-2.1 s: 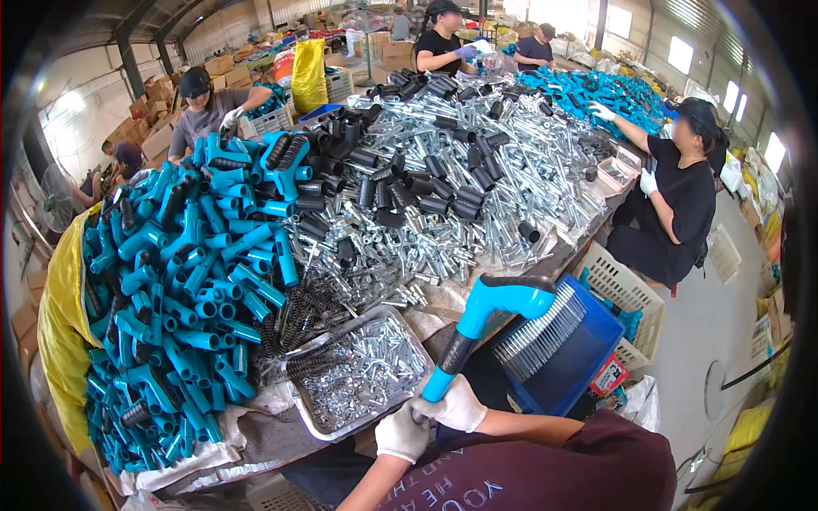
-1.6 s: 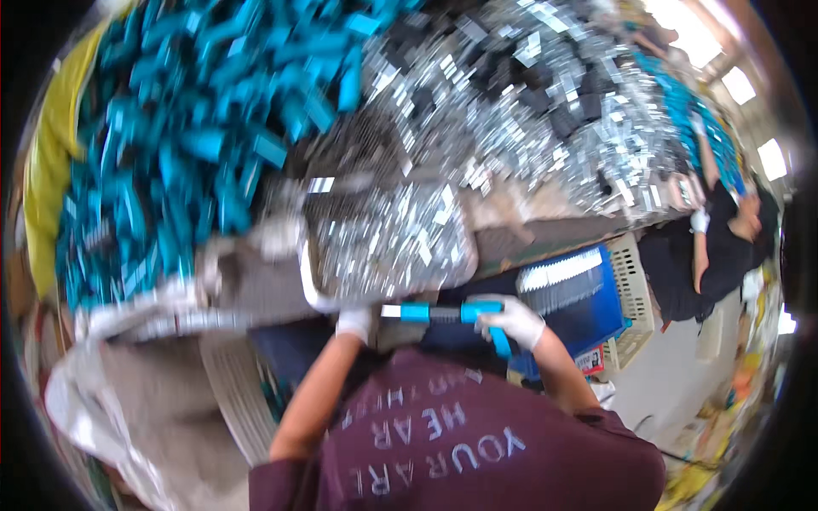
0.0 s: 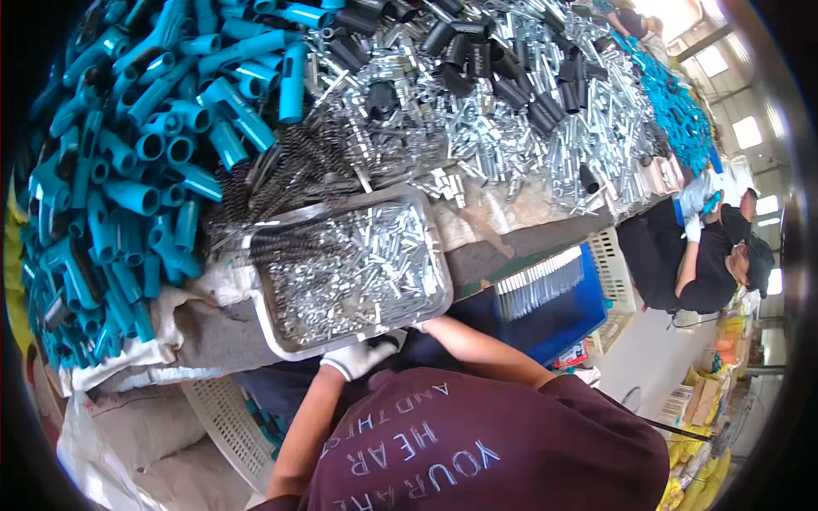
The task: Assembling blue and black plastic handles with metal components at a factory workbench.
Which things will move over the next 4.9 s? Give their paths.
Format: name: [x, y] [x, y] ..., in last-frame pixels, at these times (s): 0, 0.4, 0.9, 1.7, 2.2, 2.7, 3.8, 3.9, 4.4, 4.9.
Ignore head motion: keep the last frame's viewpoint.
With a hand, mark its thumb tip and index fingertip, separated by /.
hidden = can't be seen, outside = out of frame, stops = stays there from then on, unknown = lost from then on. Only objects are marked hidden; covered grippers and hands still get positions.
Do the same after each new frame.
assembled blue and black pistol-grip tool: hidden hidden hidden [205, 474] [264, 442] hidden hidden hidden hidden hidden
silver metal tube: hidden hidden hidden hidden hidden [415, 173] [213, 314] [213, 313] [219, 316] [213, 334]
black plastic grip sleeve: hidden hidden hidden hidden hidden hidden [477, 19] [480, 26] [491, 68] [500, 114]
left hand: [374, 346]/[370, 325] [329, 449]/[325, 429] [368, 369]/[356, 350] outside/[180, 498] [207, 422]/[211, 418] [319, 318]/[289, 276] [219, 319]/[215, 314] [220, 319]/[216, 314] [223, 319]/[218, 313] [223, 331]/[213, 323]
right hand: [373, 313]/[373, 304] [380, 349]/[378, 352] [389, 317]/[381, 325] [365, 351]/[362, 355] [435, 151]/[452, 161] [467, 197]/[468, 204] [473, 21]/[481, 32] [442, 8]/[459, 7] [514, 92]/[523, 88] [511, 101]/[523, 101]

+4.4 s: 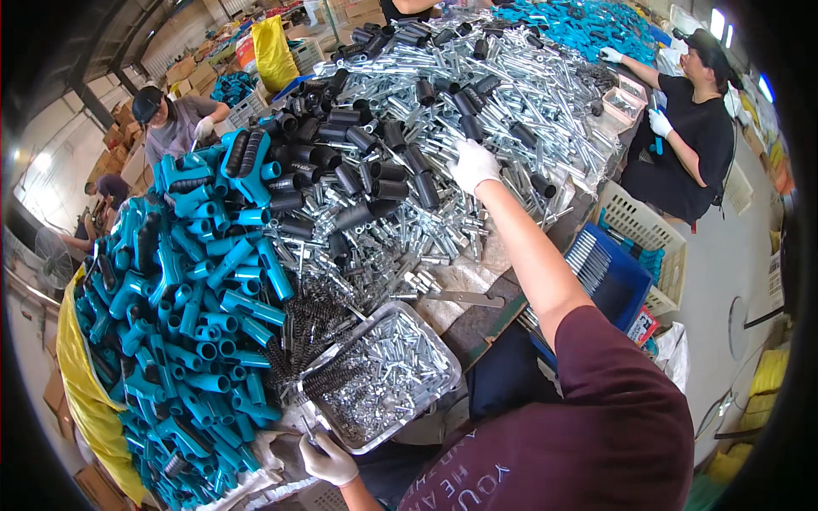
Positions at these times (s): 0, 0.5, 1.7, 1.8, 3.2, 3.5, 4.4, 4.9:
silver metal tube: [311, 434] [307, 447] [377, 417] [380, 424] [415, 440] [380, 416] [344, 384] [353, 388]
silver metal plunger rod: hidden [445, 166] [410, 407] [409, 403] hidden [390, 389] [343, 366] [353, 369]
black plastic grip sleeve: [415, 160] [445, 191] [496, 239] stops
left hand: [314, 435]/[309, 433] [314, 443]/[305, 439] [379, 425]/[371, 418] [381, 429]/[371, 421] [431, 447]/[412, 409] [388, 418]/[384, 409] [341, 395]/[355, 393] [346, 400]/[359, 399]
right hand: [451, 159]/[457, 149] [445, 177]/[456, 167] [410, 396]/[401, 403] [413, 389]/[405, 391] [427, 450]/[411, 439] [437, 364]/[431, 358] [595, 268]/[590, 273] [551, 309]/[554, 305]

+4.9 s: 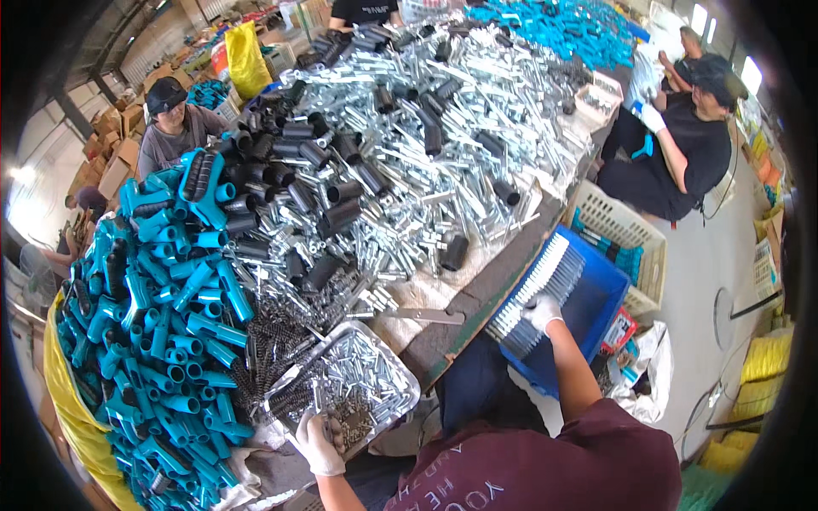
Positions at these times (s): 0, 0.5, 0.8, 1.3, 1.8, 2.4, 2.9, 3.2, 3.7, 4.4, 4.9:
silver metal tube: [317, 404] [322, 402] [342, 411] [334, 422] [333, 417] [356, 417] [355, 407] [352, 408] [348, 409] [343, 411] [356, 426]
silver metal plunger rod: [316, 385] [319, 381] [339, 387] [335, 399] [336, 397] [361, 397] [358, 390] hidden hidden hidden hidden
flat metal blade: hidden [565, 274] [400, 357] [365, 390] [400, 316] [369, 368] [357, 363] [346, 331] hidden hidden hidden
straight blue slotted plastic barrel: [235, 291] [235, 291] [235, 291] [235, 291] [235, 291] [235, 291] [235, 291] [235, 291] [235, 269] [392, 343] [388, 354]
left hand: [310, 415]/[323, 414] [328, 409]/[333, 414] [356, 410]/[357, 408] [353, 424]/[351, 429] [334, 431]/[344, 434] [350, 429]/[363, 437] [352, 415]/[369, 421] [341, 407]/[358, 413] [345, 396]/[361, 398] [339, 417]/[356, 422] [352, 437]/[365, 439]
right hand: [522, 313]/[526, 308] [554, 271]/[555, 275] [410, 353]/[401, 353] [365, 398]/[361, 390] [417, 305]/[404, 299] [374, 347]/[368, 352] [362, 369]/[351, 372] [351, 337]/[341, 326] [240, 294]/[246, 252] [389, 337]/[382, 329] [389, 334]/[393, 323]

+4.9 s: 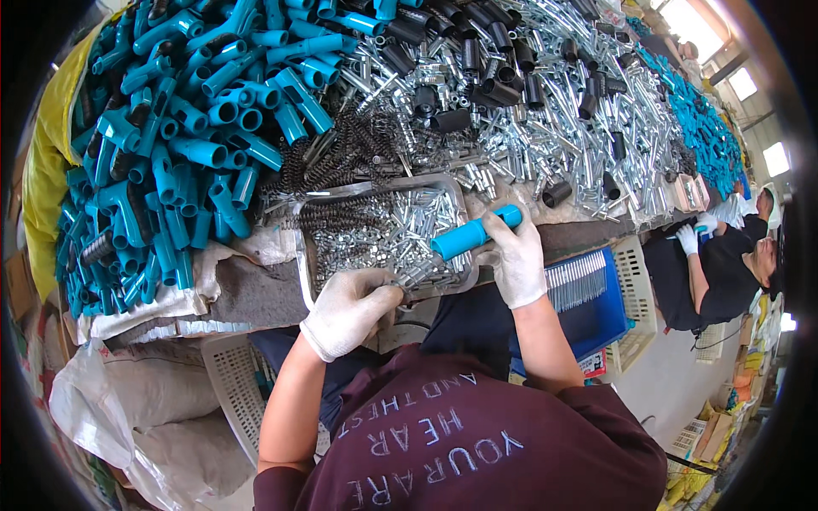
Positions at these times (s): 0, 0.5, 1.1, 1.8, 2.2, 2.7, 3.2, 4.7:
silver metal tube: [404, 282] [396, 284] hidden hidden hidden [427, 255] [458, 307] [455, 314]
straight blue slotted plastic barrel: [476, 233] [456, 246] [417, 279] [377, 251] [394, 256] [480, 212] [447, 236] [435, 246]
left hand: [396, 292]/[398, 303] [381, 283]/[391, 302] [406, 295]/[415, 284] [375, 277]/[374, 258] [397, 284]/[388, 263] [400, 249]/[397, 249] [391, 242]/[387, 236] [426, 252]/[422, 244]
right hand: [491, 216]/[494, 210] [468, 232]/[468, 226] [434, 249]/[423, 261] [406, 249]/[413, 243] [410, 250]/[418, 241] [491, 212]/[470, 206] [462, 234]/[441, 240] [447, 249]/[429, 236]

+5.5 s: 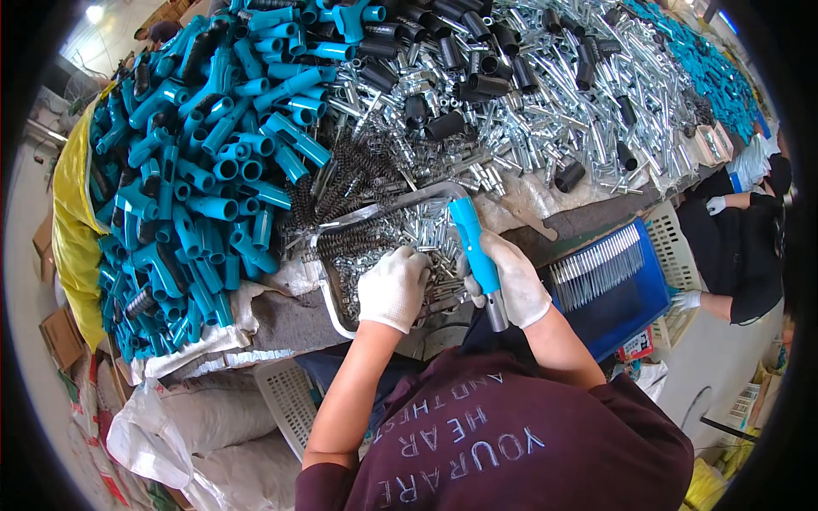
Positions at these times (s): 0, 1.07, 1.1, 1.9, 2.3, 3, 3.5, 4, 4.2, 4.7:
silver metal tube: [496, 312] [486, 336] [486, 336] [545, 260] [566, 229] [502, 313] [525, 331] [485, 344] [480, 339] [475, 306]
straight blue slotted plastic barrel: [474, 245] [455, 260] [455, 259] [472, 234] [591, 168] [505, 248] [488, 282] [455, 293] [453, 277] [446, 244]
black plastic grip sleeve: [569, 176] [569, 176] [569, 176] [569, 176] [531, 200] [460, 243] [413, 269] [436, 247] [447, 243] [437, 219]
left hand: [427, 271]/[424, 266] [438, 267]/[437, 260] [439, 268]/[438, 259] [470, 284]/[466, 294] [462, 281]/[479, 303] [459, 259]/[452, 238] [398, 261]/[400, 249] [441, 273]/[400, 205] [443, 264]/[417, 217] [320, 212]/[312, 207]
right hand: [482, 240]/[466, 246] [477, 243]/[429, 255] [475, 246]/[426, 259] [487, 237]/[462, 238] [592, 170]/[577, 169] [519, 251]/[489, 243] [492, 295]/[479, 301] [462, 281]/[446, 296] [454, 266]/[435, 282] [453, 217]/[429, 250]

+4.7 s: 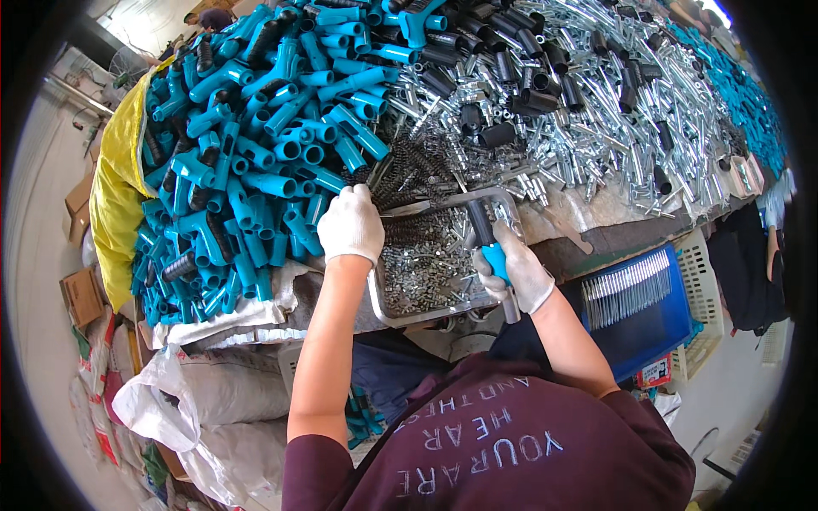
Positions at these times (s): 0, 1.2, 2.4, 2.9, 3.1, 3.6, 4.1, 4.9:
silver metal tube: [510, 307] hidden hidden hidden [507, 312] [508, 314] [508, 330] [506, 367]
straight blue slotted plastic barrel: [489, 245] [483, 248] [478, 258] [487, 256] [490, 254] [490, 256] [493, 273] hidden
black plastic grip sleeve: [481, 224] [478, 236] [472, 247] [482, 245] [485, 242] [485, 242] [481, 255] [484, 303]
dark coil spring: hidden hidden [434, 174] [466, 210] hidden hidden hidden hidden
blue and black pistol-grip handle: hidden hidden hidden [137, 151] [137, 151] [144, 134] [443, 154] [395, 205]
left hand: [372, 203]/[365, 197] [372, 210]/[368, 205] [436, 182]/[445, 168] [466, 207]/[462, 194] [316, 114]/[286, 103] [183, 128]/[163, 132] [444, 179]/[414, 117] [401, 203]/[471, 190]
right hand: [499, 221]/[473, 249] [461, 266]/[469, 268] [461, 275]/[472, 281] [465, 273]/[473, 276] [467, 270]/[474, 274] [465, 268]/[471, 270] [463, 284]/[479, 275] [496, 336]/[469, 348]

